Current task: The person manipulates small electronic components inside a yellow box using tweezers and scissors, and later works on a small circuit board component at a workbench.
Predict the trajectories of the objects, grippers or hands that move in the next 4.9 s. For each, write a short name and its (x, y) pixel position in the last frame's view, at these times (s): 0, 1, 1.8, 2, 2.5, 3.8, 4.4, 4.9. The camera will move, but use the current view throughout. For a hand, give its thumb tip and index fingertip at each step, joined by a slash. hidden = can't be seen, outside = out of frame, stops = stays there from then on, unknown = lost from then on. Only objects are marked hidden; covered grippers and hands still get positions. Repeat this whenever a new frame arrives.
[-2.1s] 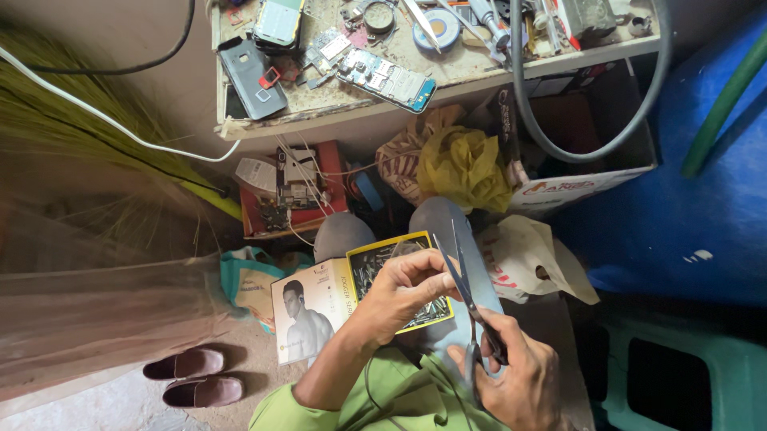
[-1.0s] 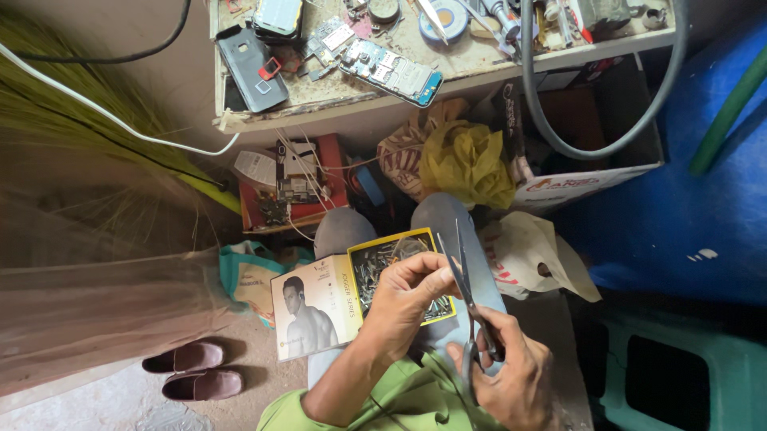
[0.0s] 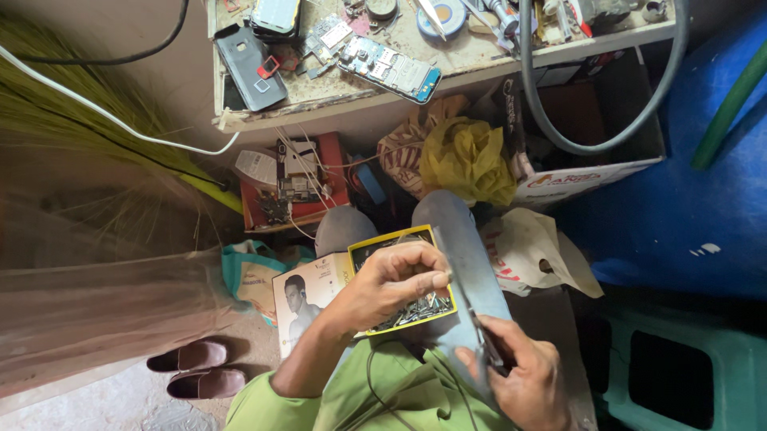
black-handled scissors: (472, 314) (471, 308) (474, 309) (484, 308) (473, 311) (470, 315) (478, 315) (489, 311)
tiny electronic component: (451, 275) (454, 277) (459, 277) (457, 274) (456, 286) (461, 290) (459, 283) (458, 284)
left hand: (441, 279)/(442, 282) (447, 277)/(456, 273) (447, 282)/(453, 282) (448, 279)/(452, 280) (450, 288)/(453, 288) (451, 291)/(452, 292) (449, 285)/(455, 288) (453, 288)/(448, 284)
right hand: (464, 352)/(480, 314) (449, 345)/(481, 306) (459, 341)/(483, 310) (463, 350)/(488, 312) (457, 352)/(483, 309) (455, 351)/(479, 320) (458, 355)/(484, 315) (468, 353)/(481, 309)

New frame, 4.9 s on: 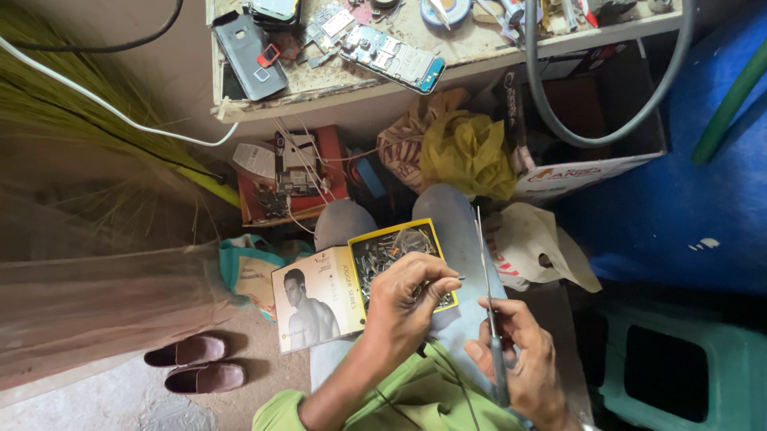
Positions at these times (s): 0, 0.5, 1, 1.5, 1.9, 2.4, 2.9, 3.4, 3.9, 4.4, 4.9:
black-handled scissors: (490, 306) (545, 256) (525, 242) (521, 240) (517, 242) (544, 245) (522, 254) (488, 302) (478, 311) (481, 315) (472, 317)
tiny electronic component: (460, 279) (467, 288) (467, 288) (465, 285) (464, 287) (461, 293) (465, 293) (446, 278) (425, 274) stops
left hand: (454, 283)/(449, 279) (460, 295)/(454, 287) (462, 304)/(455, 283) (456, 295)/(457, 280) (453, 296)/(456, 282) (455, 300)/(456, 293) (456, 296)/(457, 297) (437, 284)/(440, 278) (425, 283)/(428, 276) (422, 282)/(423, 278) (424, 281)/(424, 281)
right hand: (469, 348)/(482, 304) (495, 300)/(507, 264) (484, 285)/(497, 252) (479, 285)/(490, 252) (473, 289)/(492, 249) (495, 285)/(522, 248) (471, 302)/(500, 261) (475, 342)/(491, 301) (477, 352)/(486, 303) (478, 350)/(488, 304) (471, 347)/(484, 305)

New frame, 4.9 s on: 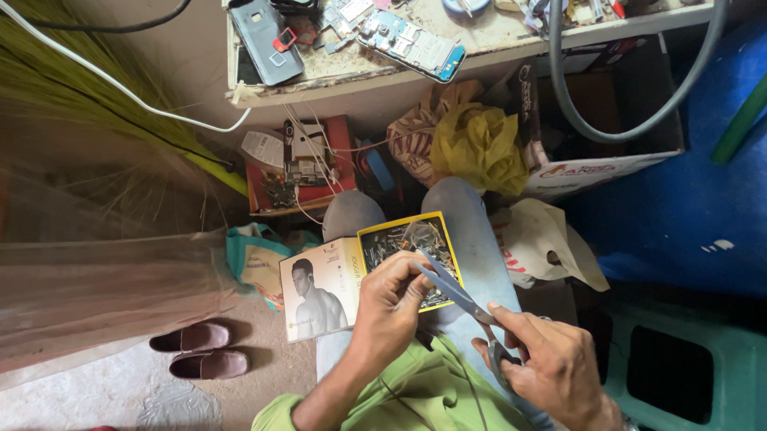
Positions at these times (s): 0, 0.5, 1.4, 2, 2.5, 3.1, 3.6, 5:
black-handled scissors: (479, 314) (477, 316) (515, 273) (509, 237) (513, 240) (505, 239) (498, 230) outside
tiny electronic component: (431, 271) (436, 274) (452, 275) (453, 278) (454, 280) (453, 282) (450, 279) (385, 177)
left hand: (432, 276)/(432, 276) (435, 278)/(436, 279) (443, 279)/(450, 273) (443, 284)/(448, 273) (450, 294)/(447, 274) (443, 283)/(448, 281) (438, 278)/(445, 286) (374, 179)/(385, 182)
right hand: (477, 344)/(492, 302) (471, 343)/(489, 308) (487, 320)/(500, 280) (464, 283)/(484, 246) (466, 282)/(484, 247) (464, 283)/(478, 245) (464, 283)/(476, 247) (417, 129)/(418, 107)

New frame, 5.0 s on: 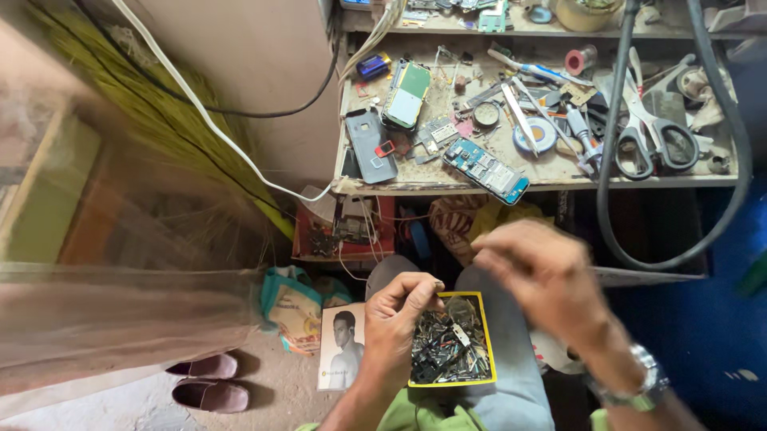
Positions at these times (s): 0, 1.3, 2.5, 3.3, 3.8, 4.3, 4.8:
tiny electronic component: (440, 285) (436, 218) (435, 193) stops
metal blade with red grip: hidden hidden (637, 119) (543, 166) (494, 222) (467, 214) (451, 202)
left hand: (430, 285)/(438, 289) (431, 225)/(432, 216) (431, 204)/(429, 189) stops
right hand: (483, 262)/(487, 244) (637, 150)/(639, 143) (643, 104)/(658, 76) (516, 200)/(532, 143) (478, 237)/(481, 227) (468, 230)/(468, 215) (464, 236)/(454, 196)

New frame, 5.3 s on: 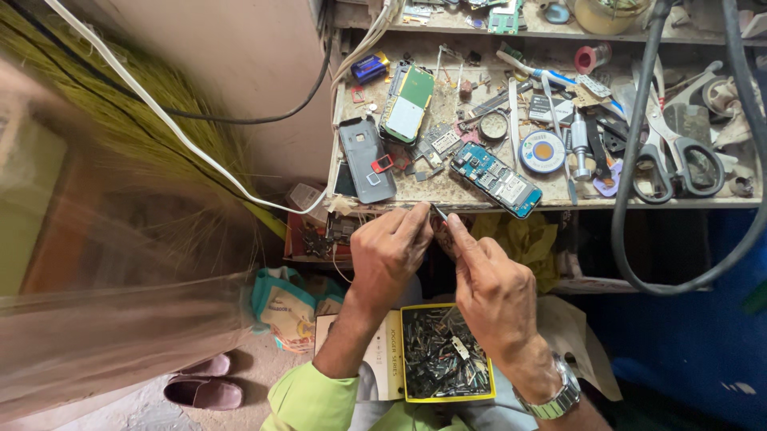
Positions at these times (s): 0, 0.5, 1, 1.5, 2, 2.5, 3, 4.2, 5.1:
tiny electronic component: (431, 206) (432, 206) (433, 204) (425, 208) (427, 204) (429, 204) (429, 206) (426, 211) (433, 233)
metal blade with red grip: (448, 221) (448, 221) (449, 220) (440, 223) (448, 220) (445, 221) (444, 222) (451, 228) (464, 242)
left hand: (428, 221)/(426, 207) (428, 221)/(426, 207) (429, 221)/(427, 207) (423, 220)/(420, 205) (424, 219)/(420, 203) (427, 218)/(423, 204) (428, 219)/(423, 206) (421, 218)/(420, 207) (421, 240)/(431, 236)
right hand: (460, 257)/(450, 216) (460, 255)/(451, 216) (462, 254)/(450, 214) (456, 255)/(444, 216) (460, 251)/(451, 213) (458, 252)/(449, 215) (459, 257)/(447, 217) (461, 257)/(455, 221) (467, 260)/(467, 234)

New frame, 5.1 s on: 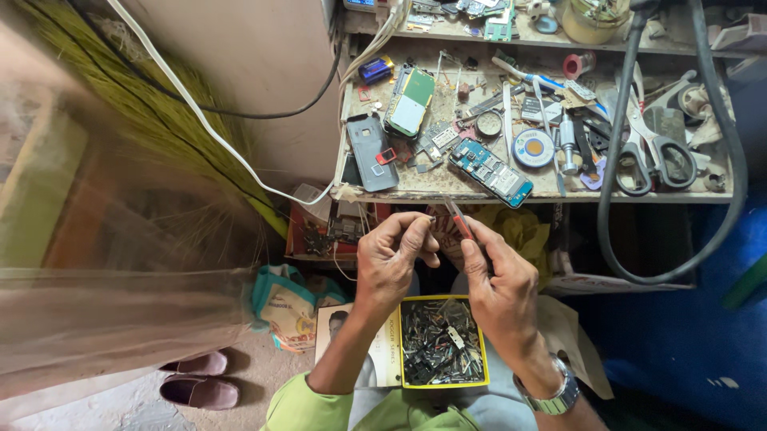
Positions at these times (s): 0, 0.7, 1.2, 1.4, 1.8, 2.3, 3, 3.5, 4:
tiny electronic component: (433, 219) (443, 242) (447, 241) (448, 243) (445, 241) (444, 241) (434, 211) (431, 199) (431, 197)
metal blade with red grip: (461, 225) (470, 224) (477, 218) (479, 218) (475, 218) (477, 218) (465, 215) (457, 210) (445, 210)
left hand: (422, 225)/(431, 223) (435, 247)/(441, 249) (429, 247)/(441, 240) (440, 258)/(436, 231) (439, 252)/(434, 233) (436, 250)/(433, 236) (431, 216)/(426, 207) (430, 208)/(427, 197) (433, 213)/(426, 197)
right hand: (465, 241)/(465, 218) (454, 247)/(448, 242) (462, 244)/(453, 237) (464, 243)/(455, 236) (460, 244)/(452, 236) (468, 241)/(452, 232) (466, 232)/(464, 211) (461, 232)/(463, 200) (452, 237)/(449, 203)

